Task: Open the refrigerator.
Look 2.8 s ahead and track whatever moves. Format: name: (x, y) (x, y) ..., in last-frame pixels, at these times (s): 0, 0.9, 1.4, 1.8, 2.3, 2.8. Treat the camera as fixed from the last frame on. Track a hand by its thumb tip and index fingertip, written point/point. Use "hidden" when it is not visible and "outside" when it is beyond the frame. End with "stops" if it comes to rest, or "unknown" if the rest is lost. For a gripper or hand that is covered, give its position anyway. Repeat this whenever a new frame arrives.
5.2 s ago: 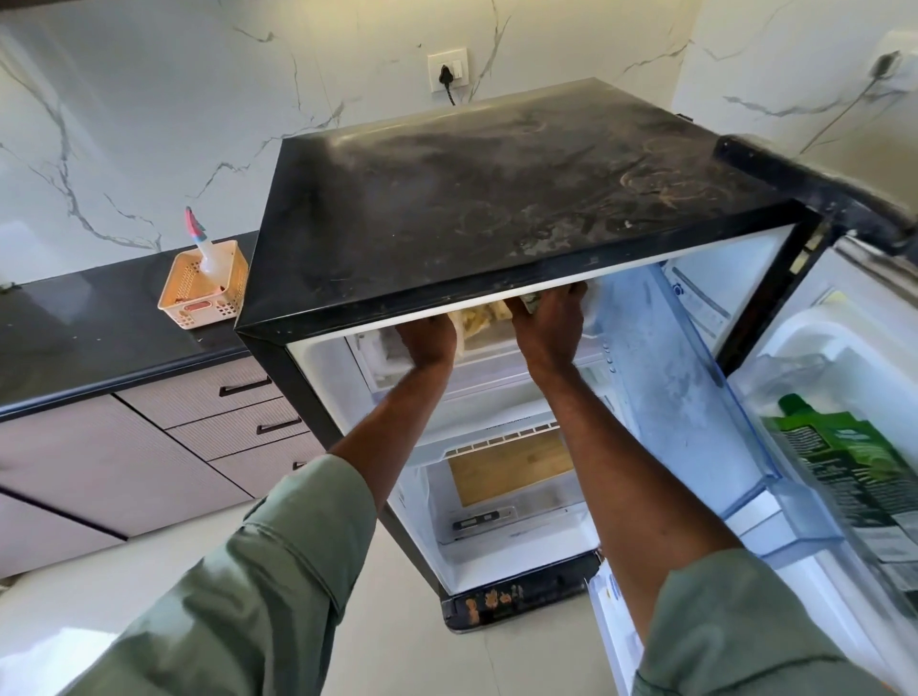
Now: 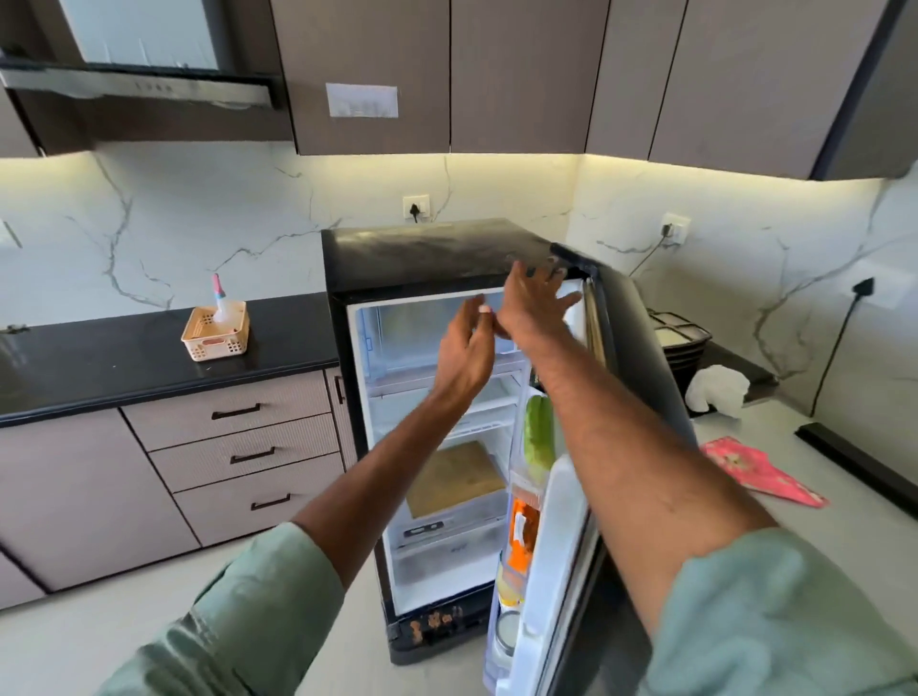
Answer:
dark gray refrigerator door: (581, 502) (574, 525) (516, 489) (484, 446) (478, 431) (470, 428)
left hand: (488, 310)/(494, 317) (639, 385)/(585, 312) (506, 366)/(507, 342) (448, 344)/(444, 306) (416, 320)/(418, 287) (413, 315)/(415, 284)
right hand: (497, 317)/(533, 265) (569, 335)/(587, 322) (502, 298)/(532, 307) (473, 288)/(493, 286) (449, 289)/(478, 272) (446, 288)/(475, 270)

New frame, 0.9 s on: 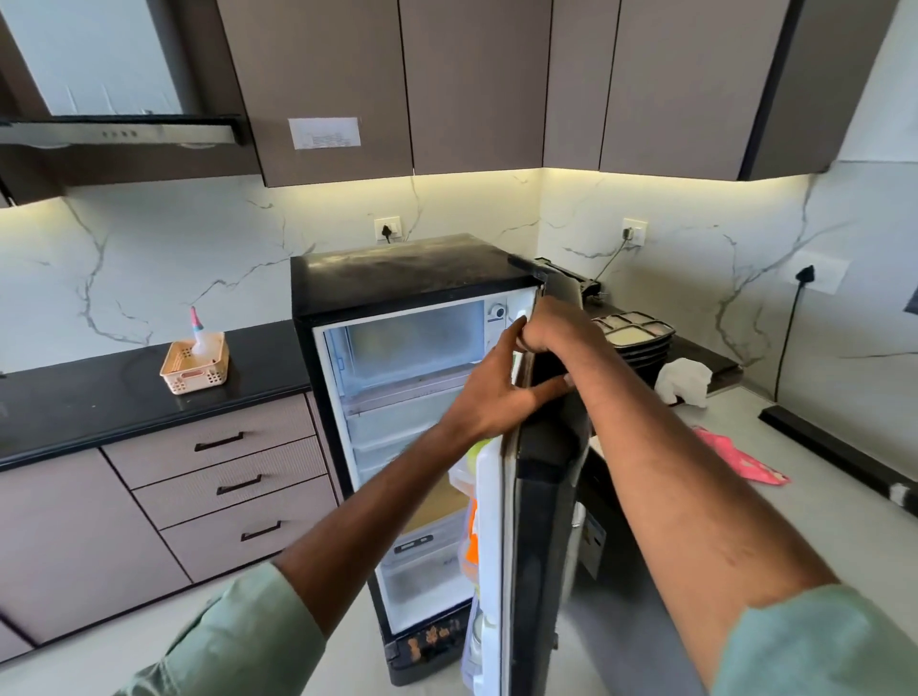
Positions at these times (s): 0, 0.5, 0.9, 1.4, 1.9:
dark gray refrigerator door: (528, 517) (474, 489) (446, 451) (442, 438) (435, 436)
left hand: (569, 380)/(523, 317) (452, 373)/(456, 351) (404, 358)/(400, 323) (377, 337)/(378, 306) (374, 333)/(375, 303)
right hand: (517, 340)/(534, 327) (453, 311)/(484, 317) (427, 303)/(449, 300) (406, 306)/(434, 288) (403, 305)/(431, 286)

